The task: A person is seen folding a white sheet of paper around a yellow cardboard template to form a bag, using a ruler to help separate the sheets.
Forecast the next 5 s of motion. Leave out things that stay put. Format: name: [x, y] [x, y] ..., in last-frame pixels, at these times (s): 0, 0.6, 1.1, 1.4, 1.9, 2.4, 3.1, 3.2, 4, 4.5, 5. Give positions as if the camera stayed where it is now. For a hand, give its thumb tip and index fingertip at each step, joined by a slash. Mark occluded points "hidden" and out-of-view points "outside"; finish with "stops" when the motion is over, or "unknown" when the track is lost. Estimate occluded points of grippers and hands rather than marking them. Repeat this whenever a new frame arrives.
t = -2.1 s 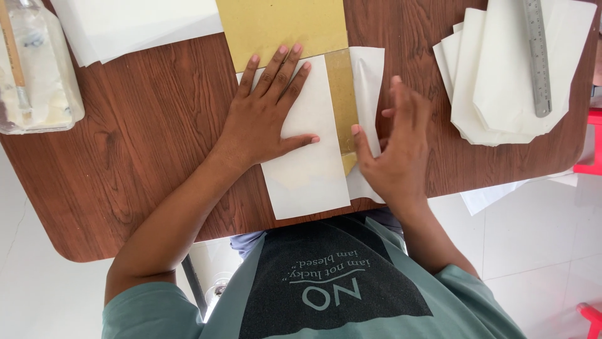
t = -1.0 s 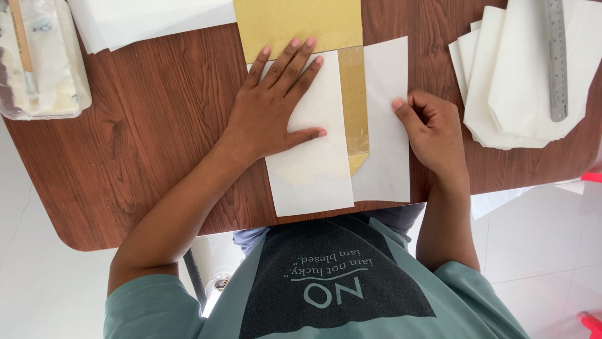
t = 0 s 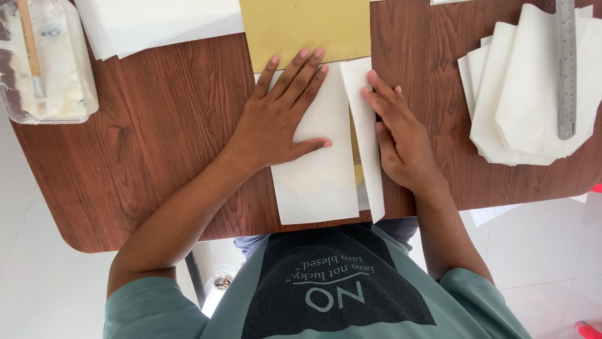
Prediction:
yellow cardboard template: [309, 40] [309, 40] [309, 40] [300, 41] [295, 50] [294, 51] [295, 53] [296, 53] [300, 61] [296, 59] [299, 53]
left hand: [338, 143]/[327, 66] [337, 141]/[331, 69] [336, 126]/[331, 69] [331, 126]/[322, 67] [330, 123]/[315, 75] [326, 102]/[311, 73] [340, 148]/[333, 134] [339, 141]/[331, 127] [301, 213]/[313, 199] [321, 237]/[323, 200] [325, 201]/[338, 138]
right hand: [382, 123]/[365, 91] [345, 129]/[365, 74] [346, 129]/[363, 74] [349, 130]/[395, 57] [375, 83]/[411, 105] [377, 83]/[415, 105] [372, 92]/[400, 106] [372, 92]/[398, 105] [353, 104]/[384, 94] [333, 112]/[385, 95] [341, 105]/[383, 93]

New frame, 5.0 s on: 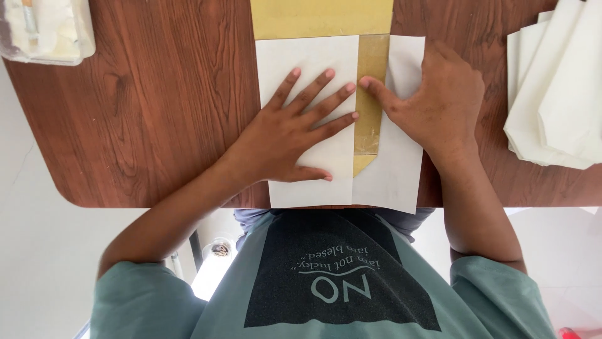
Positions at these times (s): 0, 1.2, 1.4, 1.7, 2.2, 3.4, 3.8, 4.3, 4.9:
white paper sheet: [340, 125] [329, 120] [328, 120] [327, 119] [328, 118] [326, 122] [323, 119] [324, 119] [321, 125]
left hand: [335, 182]/[359, 113] [341, 130]/[356, 64] [341, 128]/[353, 61] [342, 126]/[353, 60] [342, 126]/[353, 62] [334, 152]/[346, 56] [342, 124]/[340, 57] [333, 99]/[340, 59] [337, 100]/[337, 37]
right hand: [366, 77]/[416, 67] [373, 73]/[382, 93] [365, 75]/[375, 88] [360, 73]/[369, 89] [361, 72]/[364, 82] [335, 213]/[347, 153] [363, 203]/[352, 166] [334, 145]/[355, 63] [366, 156]/[375, 149]

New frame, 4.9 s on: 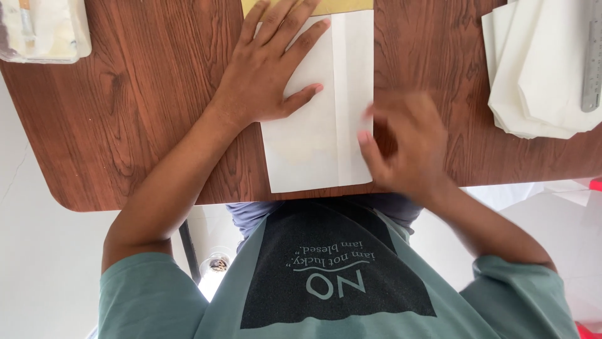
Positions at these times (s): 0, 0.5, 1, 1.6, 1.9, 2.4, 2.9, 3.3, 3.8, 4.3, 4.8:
white paper sheet: [314, 105] [309, 107] [317, 105] [328, 104] [326, 107] [329, 103] [331, 107] [325, 104] [320, 104] [308, 102] [302, 104]
yellow cardboard template: [325, 6] [325, 6] [325, 6] [325, 6] [325, 6] [325, 6] outside outside outside stops
left hand: [328, 83]/[324, 22] [324, 80]/[319, 10] [326, 77]/[320, 10] [329, 81]/[321, 16] [327, 73]/[319, 17] [324, 70]/[321, 17] [362, 102]/[370, 86] [373, 108]/[359, 93] [370, 105]/[356, 91] [321, 141]/[333, 80] [327, 135]/[332, 60]
right hand: [359, 130]/[367, 124] [366, 71]/[386, 75] [381, 60]/[399, 20] [402, 35]/[408, 26] [398, 38]/[408, 42] [396, 33]/[418, 62] [397, 33]/[428, 55] [399, 36]/[425, 56] [392, 38]/[415, 63] [359, 56]/[380, 80] [341, 67]/[356, 81]

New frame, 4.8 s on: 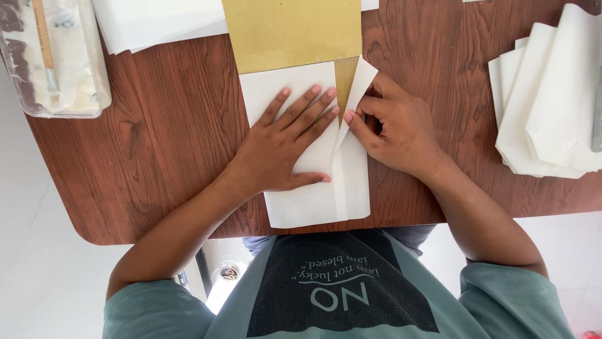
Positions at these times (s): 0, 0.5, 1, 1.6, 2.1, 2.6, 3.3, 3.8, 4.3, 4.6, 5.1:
left hand: [335, 178]/[340, 107] [314, 128]/[322, 89] [320, 128]/[323, 78] [320, 127]/[321, 75] [321, 129]/[325, 79] [311, 121]/[322, 87] [314, 121]/[300, 77] [316, 121]/[304, 67] stops
right hand: [348, 113]/[363, 124] [333, 110]/[344, 116] [336, 106]/[345, 116] [326, 108]/[335, 114] [339, 119]/[346, 64] [317, 166]/[331, 96] [363, 155]/[361, 111] [346, 120]/[343, 77] unknown

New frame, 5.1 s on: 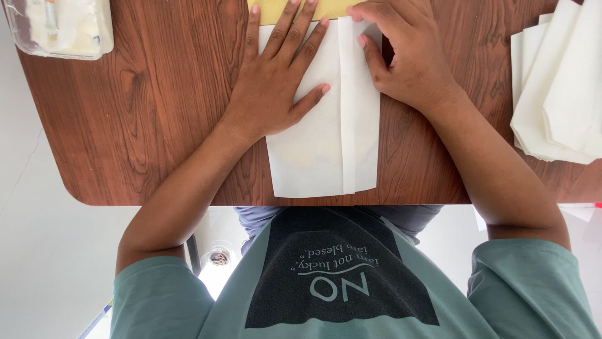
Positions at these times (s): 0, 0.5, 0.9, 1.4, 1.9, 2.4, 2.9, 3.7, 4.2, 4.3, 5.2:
white paper sheet: [322, 112] [322, 114] [323, 112] [323, 112] [322, 113] [333, 105] [341, 112] stops
left hand: [333, 82]/[327, 18] [330, 80]/[332, 35] [305, 72]/[332, 40] [305, 174]/[342, 147] [320, 188]/[318, 145] [352, 200]/[351, 150] [325, 173]/[342, 157] [326, 139]/[321, 65] [331, 150]/[335, 78] [338, 156]/[349, 86] [343, 141]/[339, 68]
right hand: [365, 35]/[355, 19] [327, 95]/[363, 63] [389, 106]/[399, 50] [371, 81]/[366, 36] [339, 106]/[373, 35] [414, 102]/[415, 38] [371, 110]/[361, 75] [370, 113]/[365, 80] [368, 115]/[360, 78] [367, 115]/[359, 76] [400, 101]/[392, 52]

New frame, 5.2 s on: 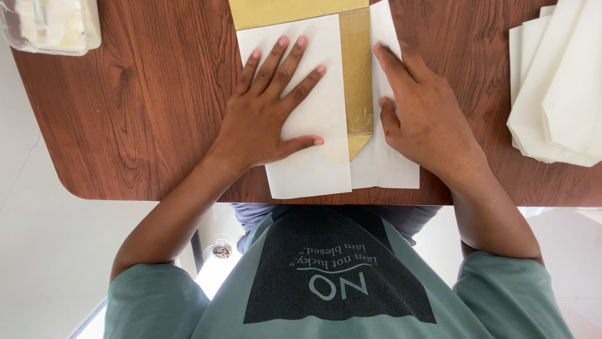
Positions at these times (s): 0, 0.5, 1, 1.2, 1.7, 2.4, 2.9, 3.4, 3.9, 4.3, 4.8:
white paper sheet: [327, 108] [329, 110] [327, 110] [320, 113] [322, 113] [312, 115] [316, 109] [321, 110] [321, 111] [321, 114] [317, 115]
yellow cardboard template: [299, 9] [298, 7] outside stops
left hand: [329, 141]/[326, 66] [351, 167]/[355, 123] [336, 92]/[326, 91] [314, 68]/[317, 83] [295, 51]/[311, 64] [332, 97]/[331, 87] [349, 118]/[344, 100] [333, 59]/[322, 27] [323, 40]/[298, 34] [322, 41]/[304, 21] [310, 24]/[305, 29]
right hand: [388, 101]/[380, 49] [377, 102]/[373, 54] [375, 106]/[381, 64] [324, 141]/[329, 125] [297, 229]/[267, 202] [359, 170]/[351, 165] [364, 91]/[389, 86] [383, 85]/[409, 105] [382, 86]/[406, 104] [383, 85]/[404, 104] [374, 78]/[399, 102]

